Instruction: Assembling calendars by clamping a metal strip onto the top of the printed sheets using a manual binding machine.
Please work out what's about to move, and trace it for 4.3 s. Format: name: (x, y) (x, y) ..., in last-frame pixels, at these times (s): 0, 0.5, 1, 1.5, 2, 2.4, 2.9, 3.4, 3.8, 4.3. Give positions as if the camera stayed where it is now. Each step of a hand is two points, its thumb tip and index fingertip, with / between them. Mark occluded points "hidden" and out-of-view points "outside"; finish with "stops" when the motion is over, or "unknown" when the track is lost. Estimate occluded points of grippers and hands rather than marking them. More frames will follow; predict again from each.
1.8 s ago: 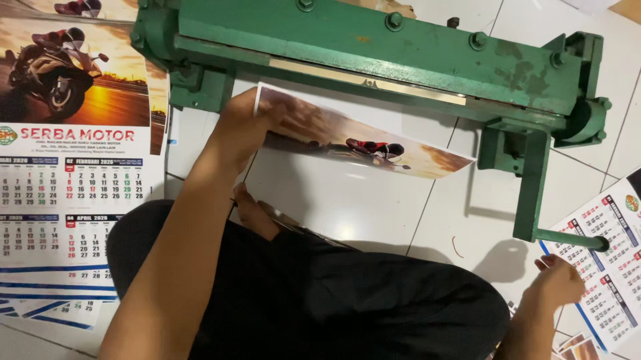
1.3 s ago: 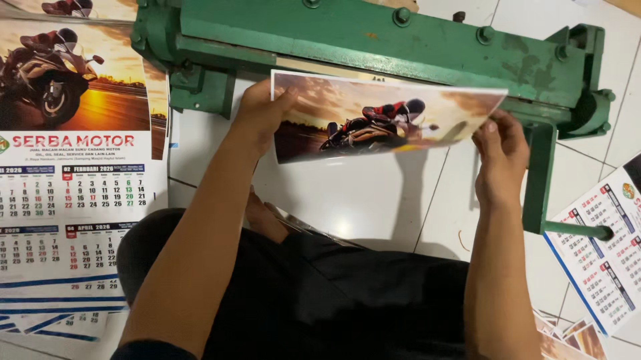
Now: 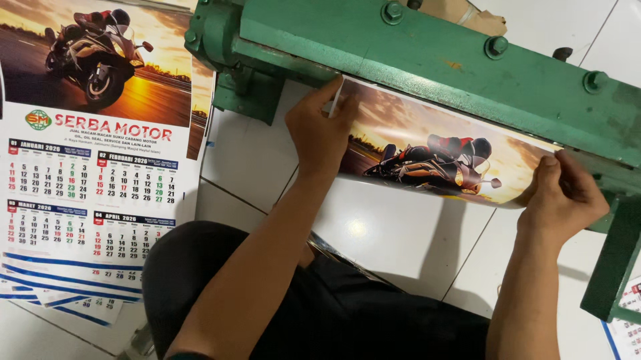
calendar sheets with motorcycle picture: (441, 155) (436, 153) (436, 152) (427, 153) (423, 151) (425, 156) stops
left hand: (350, 106)/(341, 85) (351, 103)/(344, 84) (358, 94)/(335, 86) (354, 94)/(338, 88) (361, 98)/(338, 84) (418, 103)/(409, 45) (416, 103)/(411, 51) (455, 136)/(469, 74) (460, 136)/(480, 74) (460, 129)/(472, 85)
right hand: (551, 165)/(559, 158) (551, 159)/(559, 155) (559, 153)/(566, 162) (462, 128)/(499, 118) (458, 121)/(498, 116) (459, 121)/(501, 118) (507, 144)/(538, 135) (519, 145)/(553, 143) (558, 152)/(587, 145) (533, 143)/(568, 140)

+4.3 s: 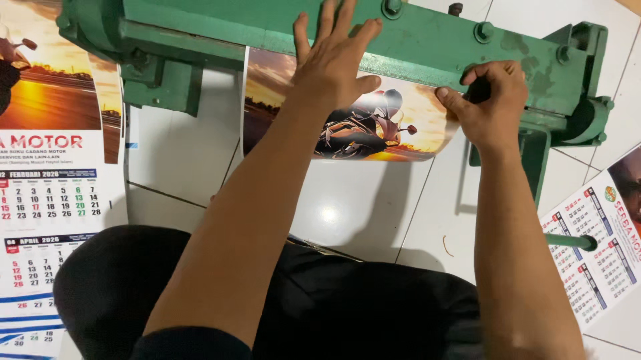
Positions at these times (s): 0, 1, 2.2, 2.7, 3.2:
calendar sheets with motorcycle picture: (351, 122) (346, 122) (358, 106) (369, 92) (360, 96)
left hand: (372, 87)/(375, 42) (380, 79)/(369, 43) (399, 78)/(375, 47) (360, 128)/(377, 51) (345, 119)/(355, 89)
right hand: (443, 94)/(469, 87) outside/(640, 269) unknown

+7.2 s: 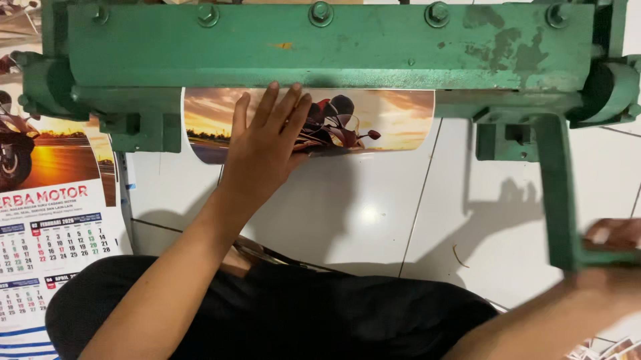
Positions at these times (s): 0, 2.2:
calendar sheets with motorcycle picture: (316, 125) (301, 132)
green binding machine lever: (561, 230) (531, 231)
left hand: (306, 157)/(306, 101) (289, 132)/(302, 119)
right hand: outside/(626, 237) (501, 186)/(524, 173)

